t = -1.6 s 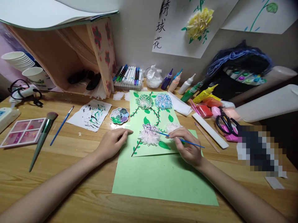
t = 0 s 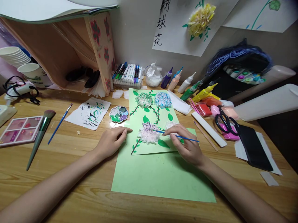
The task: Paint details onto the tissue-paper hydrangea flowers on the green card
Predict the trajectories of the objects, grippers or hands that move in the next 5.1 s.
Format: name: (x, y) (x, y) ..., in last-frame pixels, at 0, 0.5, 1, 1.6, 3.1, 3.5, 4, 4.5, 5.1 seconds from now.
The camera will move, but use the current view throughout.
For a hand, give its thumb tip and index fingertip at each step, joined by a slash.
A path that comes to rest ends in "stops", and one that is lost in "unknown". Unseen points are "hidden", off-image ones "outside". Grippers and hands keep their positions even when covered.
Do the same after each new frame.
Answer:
thin blue paintbrush: (174, 136) (173, 135) (143, 123) (150, 112) (171, 108) (171, 108) (173, 107) stops
right hand: (172, 135)/(166, 136) (171, 135)/(165, 137) (140, 122)/(134, 125) (145, 111)/(140, 114) (167, 108)/(165, 111) stops

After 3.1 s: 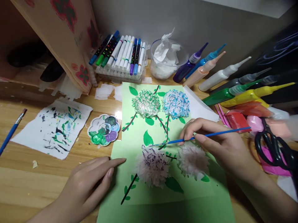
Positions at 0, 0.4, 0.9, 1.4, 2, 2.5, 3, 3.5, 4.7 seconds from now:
thin blue paintbrush: (199, 138) (198, 136) (202, 137) (208, 136) (208, 137) (209, 138) (131, 133) (147, 130) (211, 142)
right hand: (190, 134)/(185, 140) (189, 133)/(185, 139) (192, 133)/(187, 139) (196, 134)/(190, 139) (194, 134)/(189, 140) (198, 135)/(192, 142) (122, 136)/(116, 142) (136, 134)/(129, 136) (195, 140)/(186, 149)

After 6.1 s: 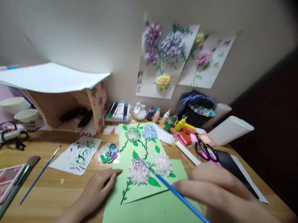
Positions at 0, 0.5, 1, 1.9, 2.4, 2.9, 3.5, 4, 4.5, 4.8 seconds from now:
thin blue paintbrush: (175, 191) outside (180, 201) (163, 166) (162, 166) (161, 166) (163, 165) (155, 160) (124, 158) (125, 156)
right hand: outside/(175, 200) outside (193, 193)/(172, 197) (159, 165)/(157, 173) (157, 164)/(155, 172) (157, 164)/(155, 172) (158, 164)/(155, 168) (151, 161)/(148, 164) (123, 158)/(120, 161) (123, 157)/(120, 161)

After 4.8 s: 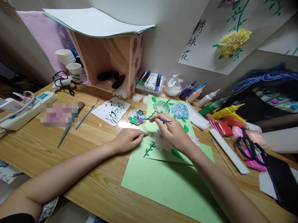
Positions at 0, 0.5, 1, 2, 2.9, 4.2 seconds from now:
thin blue paintbrush: (156, 120) (206, 140) (194, 148) (195, 148) (195, 149) (154, 125)
right hand: (155, 120)/(150, 123) (210, 131)/(193, 139) (195, 145)/(182, 150) (195, 145)/(183, 149) (200, 149)/(185, 150) (152, 126)/(149, 126)

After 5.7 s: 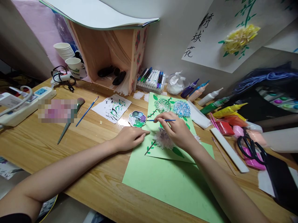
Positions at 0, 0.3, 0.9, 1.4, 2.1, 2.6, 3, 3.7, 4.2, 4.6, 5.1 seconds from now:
thin blue paintbrush: (159, 121) (158, 121) (158, 122) (161, 119) (162, 119) (162, 119) (164, 118) (190, 128) (187, 130) stops
right hand: (158, 119)/(155, 123) (158, 120)/(154, 124) (157, 119)/(153, 124) (160, 117)/(155, 121) (163, 117)/(159, 121) (163, 117)/(159, 121) (166, 115)/(160, 119) (184, 126)/(180, 130) (180, 129)/(176, 133) stops

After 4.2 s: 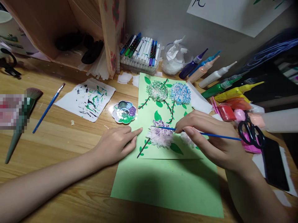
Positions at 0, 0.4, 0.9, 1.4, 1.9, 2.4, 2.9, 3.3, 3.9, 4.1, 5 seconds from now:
thin blue paintbrush: (195, 133) (193, 132) (191, 132) (192, 133) (200, 133) (192, 133) (193, 134) (192, 134) (194, 135) (194, 136) (209, 135)
right hand: (184, 131)/(177, 136) (184, 130)/(177, 136) (182, 130)/(177, 136) (183, 130)/(178, 136) (187, 130)/(180, 135) (183, 130)/(179, 136) (183, 131)/(178, 136) (184, 132)/(178, 137) (184, 133)/(178, 139) (184, 133)/(178, 139) (195, 132)/(184, 137)

